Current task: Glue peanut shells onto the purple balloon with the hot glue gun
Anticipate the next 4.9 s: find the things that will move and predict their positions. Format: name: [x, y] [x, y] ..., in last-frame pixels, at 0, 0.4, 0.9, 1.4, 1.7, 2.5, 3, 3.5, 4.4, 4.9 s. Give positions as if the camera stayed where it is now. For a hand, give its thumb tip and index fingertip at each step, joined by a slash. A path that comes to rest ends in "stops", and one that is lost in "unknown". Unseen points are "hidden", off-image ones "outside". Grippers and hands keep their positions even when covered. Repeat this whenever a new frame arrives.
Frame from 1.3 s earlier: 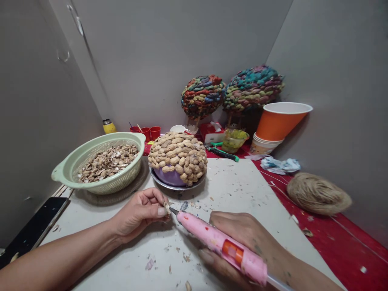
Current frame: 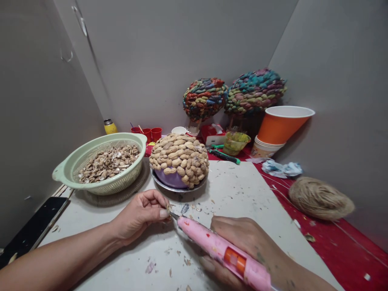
pink hot glue gun: [223, 252] [222, 253] [223, 253] [223, 248] [221, 252] [253, 197] [237, 205] [233, 216] stops
peanut shell: [168, 212] [167, 209] [167, 207] [167, 207] [167, 207] [149, 201] hidden hidden hidden hidden
left hand: [168, 215]/[163, 209] [168, 212]/[163, 206] [167, 210]/[162, 204] [166, 208]/[161, 203] [166, 209]/[161, 204] [150, 203]/[142, 196] [156, 178]/[158, 181] [161, 173]/[166, 177] [147, 161]/[154, 156] [159, 164]/[163, 146]
right hand: [201, 250]/[218, 254] [198, 247]/[214, 252] [199, 246]/[216, 252] [203, 241]/[218, 250] [197, 248]/[215, 254] [245, 201]/[259, 208] [246, 211]/[245, 197] [212, 181]/[208, 175] [168, 173]/[164, 176] [170, 173]/[164, 173]

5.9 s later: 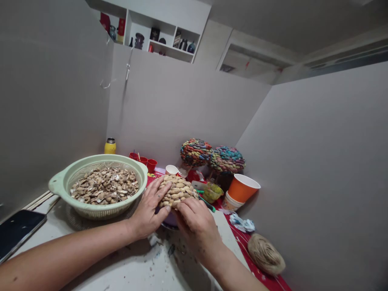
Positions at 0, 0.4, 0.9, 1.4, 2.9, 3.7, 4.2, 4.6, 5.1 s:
left hand: [167, 206]/[171, 184] [167, 206]/[172, 184] [168, 206]/[172, 184] [165, 202]/[172, 184] [165, 202]/[172, 185] [167, 205]/[170, 184] [165, 205]/[164, 182] [162, 202]/[161, 181] [155, 190]/[153, 178]
right hand: [176, 210]/[173, 213] [183, 209]/[184, 190] [180, 205]/[183, 184] [183, 212]/[178, 206] [175, 210]/[170, 212] [191, 210]/[190, 195] [177, 206]/[186, 182] [192, 200]/[196, 180] [205, 192]/[197, 187]

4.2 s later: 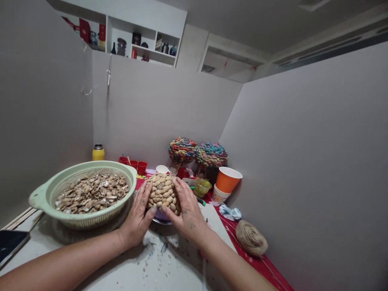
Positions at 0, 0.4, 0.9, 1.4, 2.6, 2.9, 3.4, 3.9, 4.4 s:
left hand: [154, 206]/[152, 184] [150, 203]/[149, 183] [144, 193]/[142, 181] [144, 190]/[143, 178] [139, 185]/[143, 178] [141, 191]/[141, 180] [161, 274]/[175, 244] outside outside
right hand: [165, 206]/[172, 181] [178, 198]/[182, 178] [192, 189]/[185, 185] [197, 186]/[191, 181] [197, 190]/[189, 189] [201, 197]/[194, 194] [231, 237]/[229, 252] [229, 258]/[226, 271] [229, 255]/[227, 272]

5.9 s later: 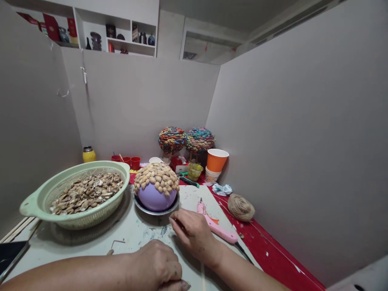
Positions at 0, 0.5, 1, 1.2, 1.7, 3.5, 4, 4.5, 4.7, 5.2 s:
left hand: [186, 290]/[171, 289] [187, 289]/[171, 289] [186, 288]/[171, 287] [188, 288]/[172, 289] outside unknown
right hand: [173, 218]/[172, 225] [168, 210]/[171, 211] [176, 209]/[176, 217] [170, 210]/[174, 215] [178, 209]/[178, 217] [182, 256]/[166, 235] [190, 290]/outside [196, 273]/[204, 262] [196, 280]/[203, 254] [216, 227]/[215, 221]

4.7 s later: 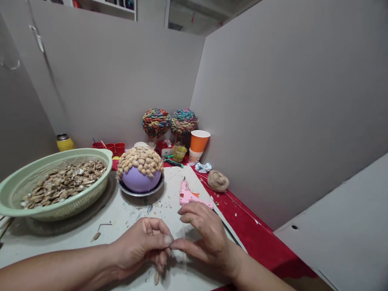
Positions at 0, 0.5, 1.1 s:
left hand: [173, 239]/[168, 242] [186, 286]/outside [169, 226]/[161, 226]
right hand: [175, 246]/[181, 224] [195, 200]/[195, 195] [203, 207]/[194, 191]

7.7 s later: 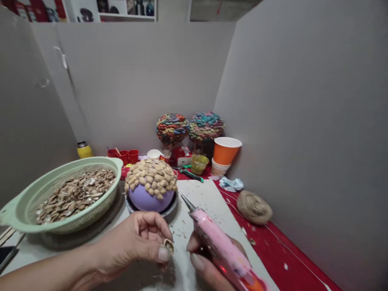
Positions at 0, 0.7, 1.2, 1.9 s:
pink hot glue gun: [223, 249] [206, 248] [203, 253] [207, 237]
peanut shell: [169, 246] [182, 240] [183, 244] [184, 244]
left hand: [169, 255]/[166, 238] [187, 254]/[178, 238] [184, 253]/[182, 246] [183, 251]/[178, 240]
right hand: [194, 259]/[193, 254] [188, 247]/[192, 250] [190, 255]/[199, 262] [187, 246]/[187, 245]

